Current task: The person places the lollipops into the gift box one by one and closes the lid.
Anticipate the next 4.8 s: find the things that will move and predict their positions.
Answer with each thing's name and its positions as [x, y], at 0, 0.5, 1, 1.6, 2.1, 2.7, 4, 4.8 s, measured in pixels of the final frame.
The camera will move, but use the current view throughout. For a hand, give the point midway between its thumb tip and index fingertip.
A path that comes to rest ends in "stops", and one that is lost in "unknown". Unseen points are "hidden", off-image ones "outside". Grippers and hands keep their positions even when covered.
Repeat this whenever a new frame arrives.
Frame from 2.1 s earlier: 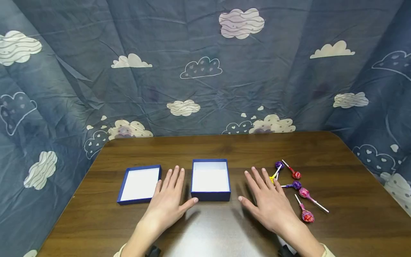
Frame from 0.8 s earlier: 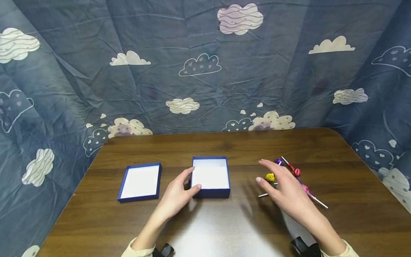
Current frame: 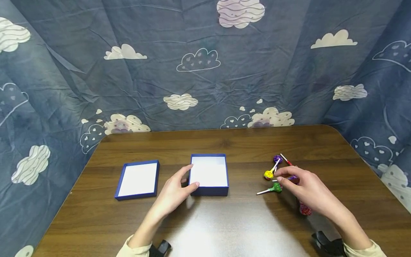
green lollipop: [277, 188] [275, 185] [277, 190] [276, 193] [275, 189] [270, 183] [244, 185] [231, 176]
right hand: [280, 177] [279, 183] [277, 188] [274, 192] [276, 189] [270, 182] [246, 183] [235, 173]

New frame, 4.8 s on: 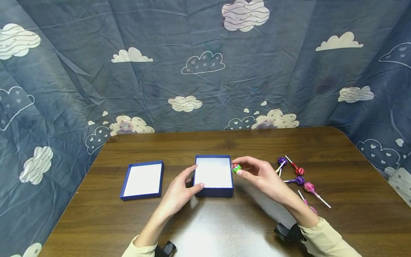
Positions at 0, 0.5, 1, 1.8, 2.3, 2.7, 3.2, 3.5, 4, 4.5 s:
green lollipop: [236, 168] [226, 165] [215, 163] [205, 162] [201, 164] [201, 165] [201, 167] stops
right hand: [240, 167] [231, 165] [220, 162] [209, 162] [206, 164] [206, 165] [204, 167] [205, 166] [207, 164] [210, 162]

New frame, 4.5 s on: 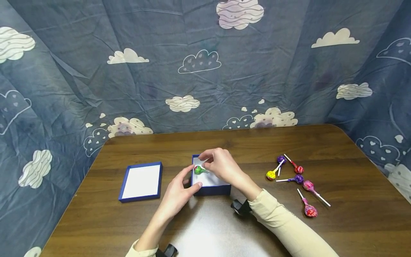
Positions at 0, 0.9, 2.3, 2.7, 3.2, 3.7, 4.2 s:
yellow lollipop: [271, 175] [271, 175] [271, 175] [271, 174] [268, 177] [264, 179] [261, 176]
right hand: [208, 162] [224, 162] [277, 171] [277, 172] [273, 178] [268, 181] [264, 179]

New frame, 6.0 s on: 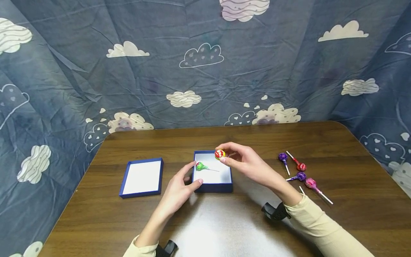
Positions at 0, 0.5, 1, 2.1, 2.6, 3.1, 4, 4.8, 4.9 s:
yellow lollipop: [220, 154] [210, 157] [203, 162] [199, 168] stops
right hand: [224, 155] [214, 158] [209, 163] [205, 171] [207, 169] [207, 166] [223, 164] [258, 170] [263, 170]

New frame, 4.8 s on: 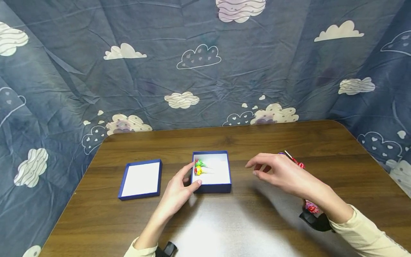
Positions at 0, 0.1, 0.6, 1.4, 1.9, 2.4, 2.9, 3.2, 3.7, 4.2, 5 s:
pink lollipop: [311, 207] [311, 207] [311, 207] [311, 207] [312, 209] [308, 209] [299, 203] [292, 196] [280, 187] [270, 179] [247, 172]
right hand: [256, 170] [261, 170] [285, 177] [311, 198] [315, 210] [310, 210] [301, 203] [292, 196] [281, 187] [271, 181] [250, 174]

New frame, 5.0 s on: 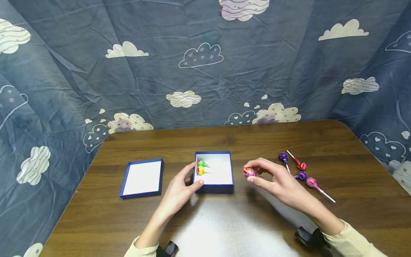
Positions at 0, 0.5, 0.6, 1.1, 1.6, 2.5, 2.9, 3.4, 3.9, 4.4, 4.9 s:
pink lollipop: [249, 172] [235, 165] [232, 164] [217, 160] [207, 163] [200, 173] [200, 175] stops
right hand: [252, 174] [238, 165] [235, 164] [221, 160] [211, 164] [206, 175] [206, 177] [207, 175] [213, 165] [226, 163] [247, 166]

